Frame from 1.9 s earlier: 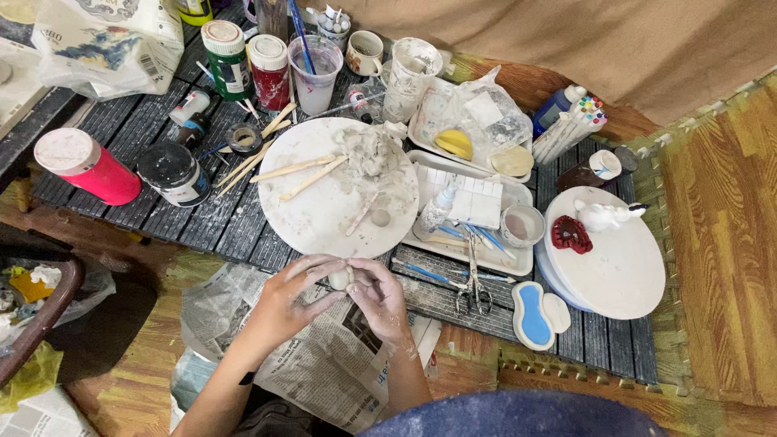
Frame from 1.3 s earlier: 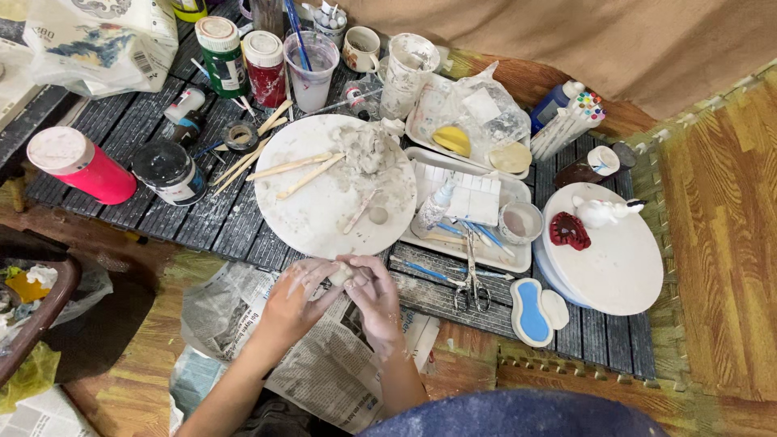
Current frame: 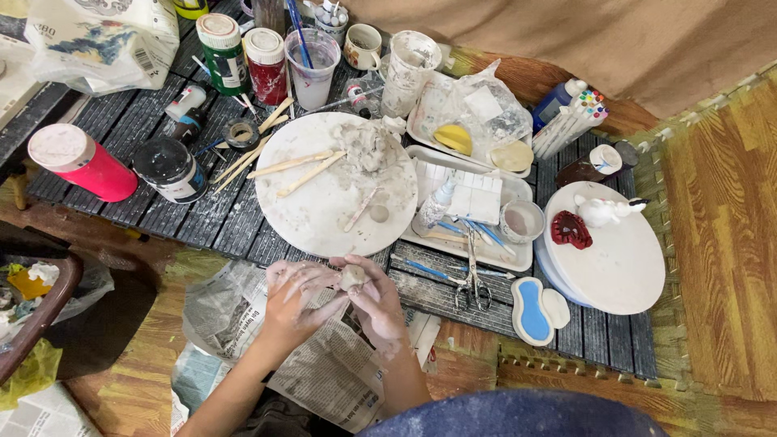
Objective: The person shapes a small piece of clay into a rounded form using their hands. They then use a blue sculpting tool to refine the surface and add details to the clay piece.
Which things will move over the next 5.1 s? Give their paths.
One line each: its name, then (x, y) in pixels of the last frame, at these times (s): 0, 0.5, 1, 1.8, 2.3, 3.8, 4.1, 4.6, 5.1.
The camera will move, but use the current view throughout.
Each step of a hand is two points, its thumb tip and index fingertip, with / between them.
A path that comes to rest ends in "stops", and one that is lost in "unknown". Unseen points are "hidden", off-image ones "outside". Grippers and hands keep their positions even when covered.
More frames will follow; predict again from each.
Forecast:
small grey clay ball: (352, 278) (346, 283) (345, 282) (343, 283) (331, 275) (338, 271) (346, 270) (342, 275) (344, 277)
left hand: (346, 297)/(335, 279) (350, 301)/(345, 273) (348, 295)/(341, 277) (353, 295)/(332, 284) (342, 288)/(333, 269) (340, 291)/(332, 259) (344, 298)/(341, 259) (342, 295)/(342, 268) (341, 294)/(347, 274)

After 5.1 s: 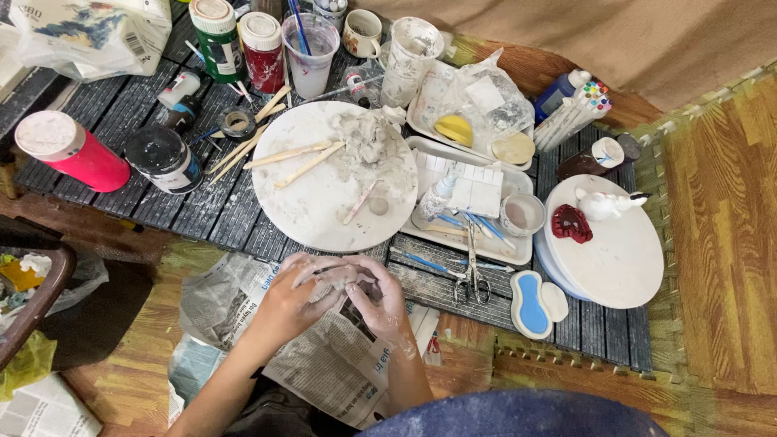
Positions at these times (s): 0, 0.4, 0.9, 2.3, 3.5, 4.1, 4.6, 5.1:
small grey clay ball: (344, 276) (345, 276) (347, 277) (345, 280) (332, 259) (333, 253) (324, 223) (326, 225)
left hand: (342, 293)/(347, 273) (343, 294)/(349, 273) (342, 291)/(344, 266) (350, 304)/(343, 266) (341, 269)/(325, 245) (342, 264)/(332, 240) (311, 237)/(311, 214) (310, 241)/(319, 217)
right hand: (349, 286)/(347, 260) (350, 286)/(348, 262) (352, 284)/(353, 265) (349, 290)/(346, 273) (350, 270)/(348, 245) (342, 259)/(342, 238) (347, 225)/(333, 209) (337, 234)/(334, 211)

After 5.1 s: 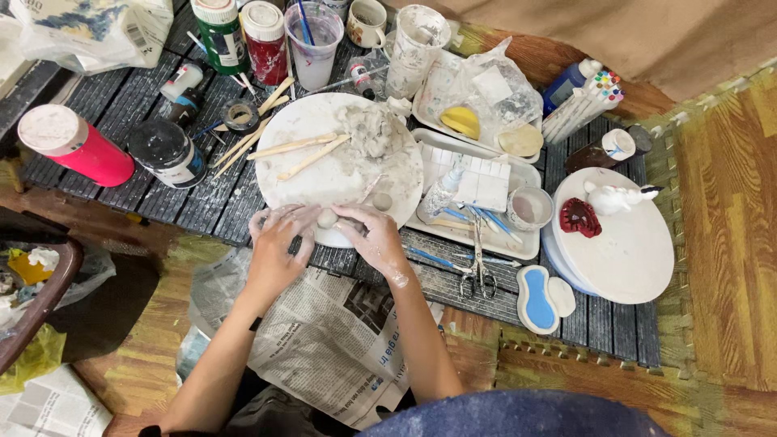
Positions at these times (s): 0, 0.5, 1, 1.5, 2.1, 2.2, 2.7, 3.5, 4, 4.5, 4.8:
small grey clay ball: (327, 218) (323, 217) (323, 217) (323, 217) (323, 217) (323, 217) (323, 217) (341, 249) (347, 246) (346, 256) (349, 258)
left hand: (310, 236)/(319, 211) (309, 238)/(304, 198) (336, 180)/(333, 156) (338, 171)/(328, 138) (330, 165)/(318, 136) (329, 165)/(317, 137) (328, 226)/(323, 195) (339, 261)/(337, 237) (339, 270)/(332, 230) (343, 276)/(314, 229) (345, 272)/(319, 231)
right hand: (338, 227)/(335, 205) (340, 228)/(333, 202) (342, 221)/(342, 204) (335, 230)/(338, 211) (335, 224)/(338, 210) (334, 222)/(336, 208) (351, 217)/(344, 202) (351, 255)/(347, 235) (357, 254)/(357, 232) (358, 262)/(355, 242) (365, 257)/(354, 244)

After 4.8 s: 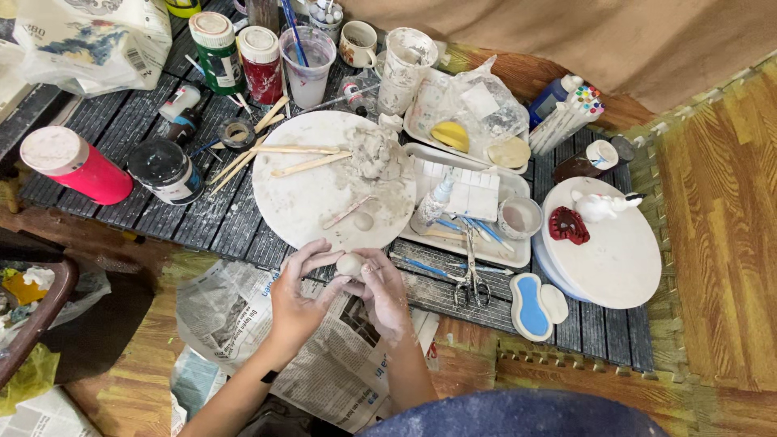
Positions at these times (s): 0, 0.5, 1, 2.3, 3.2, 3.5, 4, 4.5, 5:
small grey clay ball: (350, 265) (349, 269) (346, 275) (346, 271) (345, 273) (347, 273) (341, 280) (342, 276) (342, 272)
left hand: (346, 279)/(321, 239) (350, 285)/(323, 237) (351, 289)/(329, 241) (351, 289)/(317, 248) (348, 291)/(329, 250) (350, 302)/(338, 259) (349, 298)/(334, 268) (345, 293)/(339, 260) (342, 287)/(338, 260)
right hand: (365, 265)/(354, 252) (359, 271)/(354, 254) (359, 272)/(353, 259) (356, 279)/(355, 259) (355, 274)/(353, 264) (361, 273)/(353, 261) (356, 287)/(351, 270) (355, 285)/(355, 263) (353, 281)/(354, 261)

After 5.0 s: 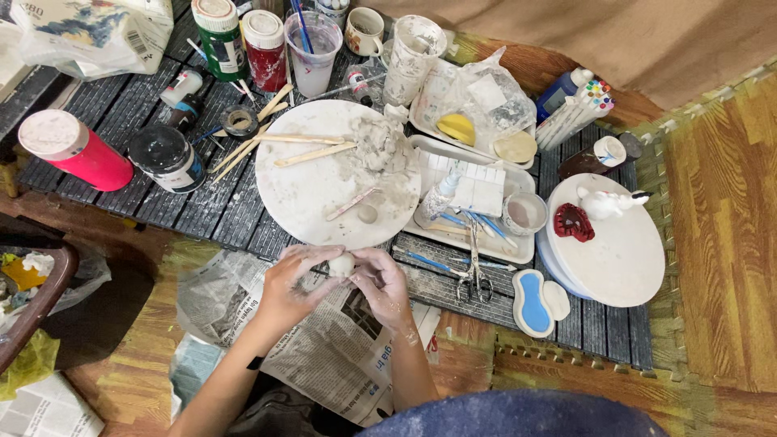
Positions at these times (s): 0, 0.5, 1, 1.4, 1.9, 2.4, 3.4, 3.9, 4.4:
small grey clay ball: (341, 265) (345, 268) (352, 273) (350, 279) (343, 269) (346, 273) (300, 251) (340, 266) (336, 265)
left hand: (342, 280)/(338, 253) (343, 286)/(342, 254) (345, 293)/(347, 259) (341, 298)/(348, 263) (342, 287)/(339, 258) (349, 294)/(340, 260) (296, 258)/(299, 236) (335, 275)/(340, 250) (332, 275)/(335, 249)
right hand: (353, 274)/(354, 254) (354, 279)/(356, 254) (364, 278)/(367, 252) (359, 280)/(359, 262) (359, 287)/(360, 264) (364, 286)/(366, 272) (415, 267)/(406, 255) (442, 280)/(448, 269) (467, 273)/(469, 266)

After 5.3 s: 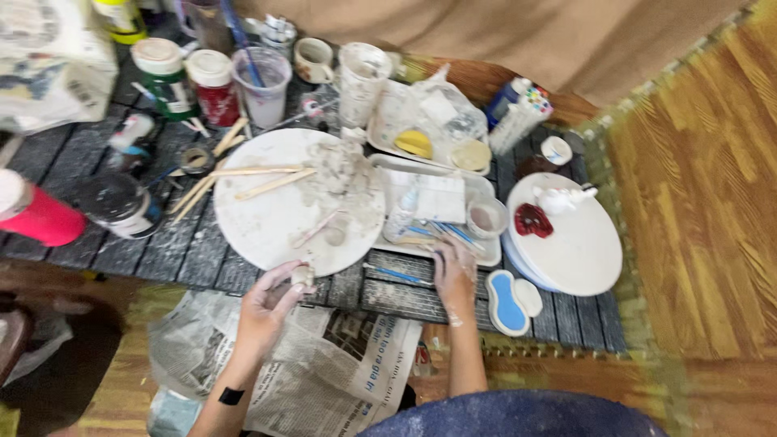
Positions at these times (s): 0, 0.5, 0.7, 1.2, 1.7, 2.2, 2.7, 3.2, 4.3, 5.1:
small grey clay ball: (302, 277) (290, 271) (295, 277) (280, 247) (257, 213) (307, 239) (300, 233) (300, 232) (289, 238) (276, 231)
blue-handled sculpting brush: (245, 53) (245, 53) (245, 53) (245, 53) (245, 53) (253, 43) (253, 69) (255, 71) (348, 44) (371, 296)
left hand: (301, 289)/(299, 264) (289, 281)/(287, 258) (297, 287)/(296, 263) (289, 257)/(285, 233) (265, 228)/(252, 202) (315, 255)/(305, 230) (308, 252)/(301, 223) (308, 250)/(299, 224) (297, 256)/(290, 234) (356, 310)/(359, 293)
right hand: (434, 253)/(438, 246) (439, 248)/(443, 242) (448, 240)/(454, 236) (446, 240)/(450, 232) (427, 181)/(430, 172) (266, 56)/(264, 55) (257, 81)/(246, 73) (251, 56)/(254, 57) (396, 49)/(402, 42) (396, 278)/(384, 273)

